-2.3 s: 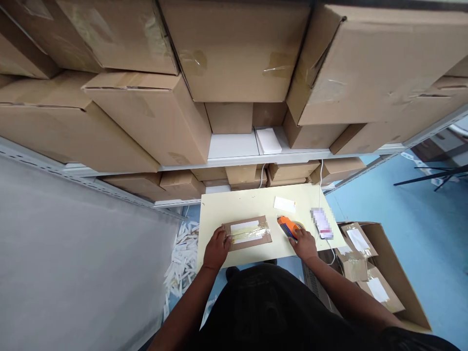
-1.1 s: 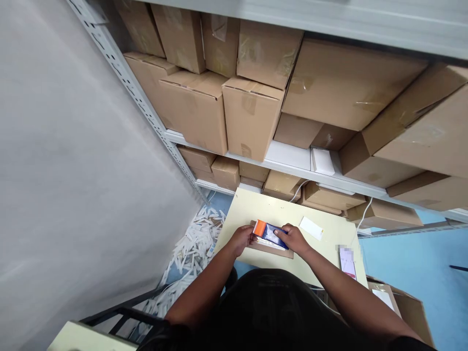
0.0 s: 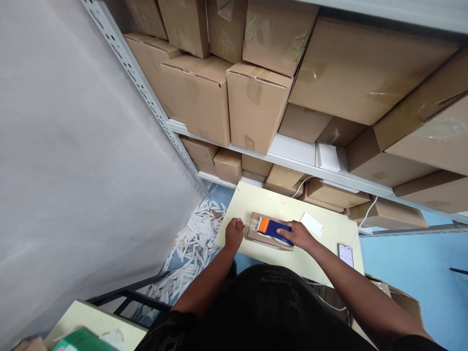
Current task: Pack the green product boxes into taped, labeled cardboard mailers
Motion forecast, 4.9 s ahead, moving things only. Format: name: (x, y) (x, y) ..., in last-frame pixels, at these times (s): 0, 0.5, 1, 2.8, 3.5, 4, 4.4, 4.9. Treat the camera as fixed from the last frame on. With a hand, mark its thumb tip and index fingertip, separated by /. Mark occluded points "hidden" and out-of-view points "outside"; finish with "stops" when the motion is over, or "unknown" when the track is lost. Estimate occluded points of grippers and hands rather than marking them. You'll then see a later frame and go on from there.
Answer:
flat cardboard mailer box: (268, 236) (268, 236) (271, 236) (271, 229) (270, 225) (274, 222) stops
orange and blue tape dispenser: (274, 230) (271, 231) (281, 229) (304, 240) (308, 243) (307, 238) (320, 243) (346, 267)
left hand: (239, 218)/(242, 224) (245, 226)/(247, 215) (254, 234)/(258, 219) (257, 224)/(253, 215) (253, 238)/(250, 221) (258, 246)/(253, 249) (296, 237)/(290, 239) (336, 248)/(328, 252)
right hand: (278, 229)/(281, 233) (273, 229)/(276, 231) (281, 229)/(290, 235) (301, 249)/(302, 248) (286, 247)/(288, 232) (303, 249)/(304, 244) (324, 252)/(317, 255) (341, 278)/(335, 273)

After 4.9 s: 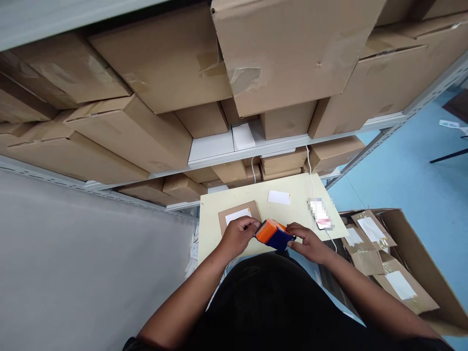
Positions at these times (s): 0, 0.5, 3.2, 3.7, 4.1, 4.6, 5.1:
flat cardboard mailer box: (239, 215) (239, 215) (236, 223) (233, 217) (228, 215) (230, 212) (233, 211)
orange and blue tape dispenser: (274, 235) (219, 286) hidden (258, 247) (260, 230) (259, 211) (256, 242)
left hand: (261, 223)/(262, 229) (213, 289)/(219, 285) (242, 246)/(236, 223) (246, 238)/(233, 220) (228, 243)/(231, 220) (244, 229)/(238, 207) (250, 224)/(239, 204)
right hand: (287, 243)/(283, 241) (224, 295)/(236, 270) unknown

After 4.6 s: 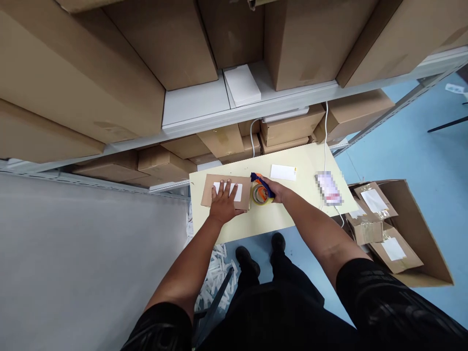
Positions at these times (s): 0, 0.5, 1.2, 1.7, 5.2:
flat cardboard mailer box: (226, 192) (230, 190) (229, 193) (229, 192) (228, 205)
orange and blue tape dispenser: (262, 189) (259, 224) (260, 187) (258, 234) (295, 239)
left hand: (245, 210)/(237, 186) (251, 205)/(237, 182) (238, 219)/(240, 201) (243, 214)/(240, 196) (242, 228)/(238, 205)
right hand: (260, 176)/(257, 187) (263, 214)/(255, 219) (259, 174)/(257, 184) (262, 223)/(255, 229) (293, 227)/(293, 239)

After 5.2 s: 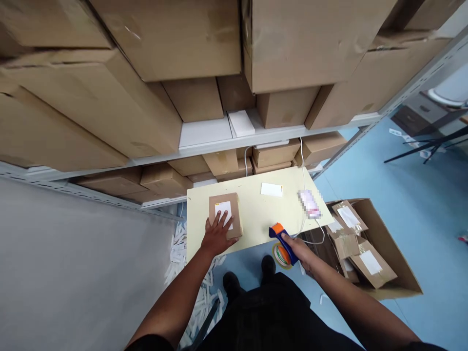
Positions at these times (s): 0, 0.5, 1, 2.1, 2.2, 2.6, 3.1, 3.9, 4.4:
flat cardboard mailer box: (225, 214) (224, 218) (223, 218) (221, 220) (223, 219) (233, 218) (235, 211) (227, 207) (227, 207)
orange and blue tape dispenser: (283, 246) (279, 210) (267, 202) (202, 126) stops
left hand: (236, 238)/(233, 217) (246, 240)/(235, 217) (236, 237)/(232, 219) (206, 207)/(208, 195) (209, 203)/(211, 193) (211, 223)/(209, 224) (214, 202)/(216, 206) (262, 198)/(263, 198) (273, 192)/(275, 192)
right hand: (281, 234)/(282, 246) (280, 213)/(285, 215) (267, 202)/(271, 206) (238, 222)/(239, 237) unknown

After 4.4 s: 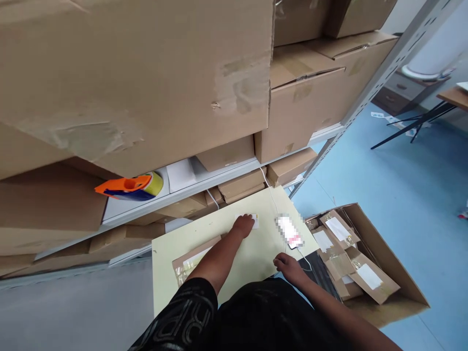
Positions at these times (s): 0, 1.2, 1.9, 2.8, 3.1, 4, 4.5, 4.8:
white adhesive label: (253, 221) (251, 219) (253, 217) (232, 222) (232, 224) (198, 244) (154, 309) (153, 324)
left hand: (248, 227)/(251, 226) (248, 226)/(249, 225) (251, 222)/(253, 222) (228, 215)/(226, 217) (225, 219)/(224, 222) (127, 307)/(148, 300) outside outside
right hand: (274, 259)/(275, 265) (269, 252)/(270, 257) (272, 252)/(273, 257) (242, 226)/(238, 216) (240, 224)/(236, 215) (172, 279)/(179, 290) outside outside

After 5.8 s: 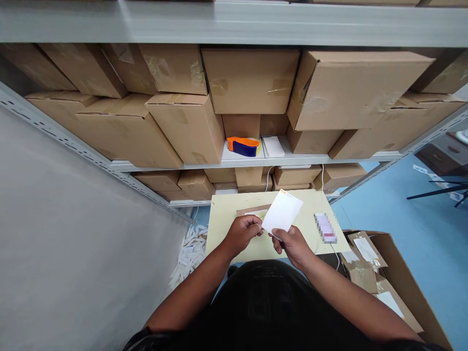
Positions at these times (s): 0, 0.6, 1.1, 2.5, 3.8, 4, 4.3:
white adhesive label: (282, 214) (278, 216) (278, 215) (270, 219) (251, 220) (246, 219) (252, 218)
left hand: (262, 227)/(261, 230) (261, 226)/(260, 230) (259, 227)/(259, 229) (261, 223)/(260, 226) (172, 252)/(173, 247) (214, 235)/(214, 232) (251, 230)/(249, 231)
right hand: (272, 229)/(271, 237) (269, 230)/(268, 237) (269, 230)/(267, 238) (273, 220)/(276, 217) (254, 212)/(258, 215) (252, 214)/(256, 219) (257, 218)/(260, 222)

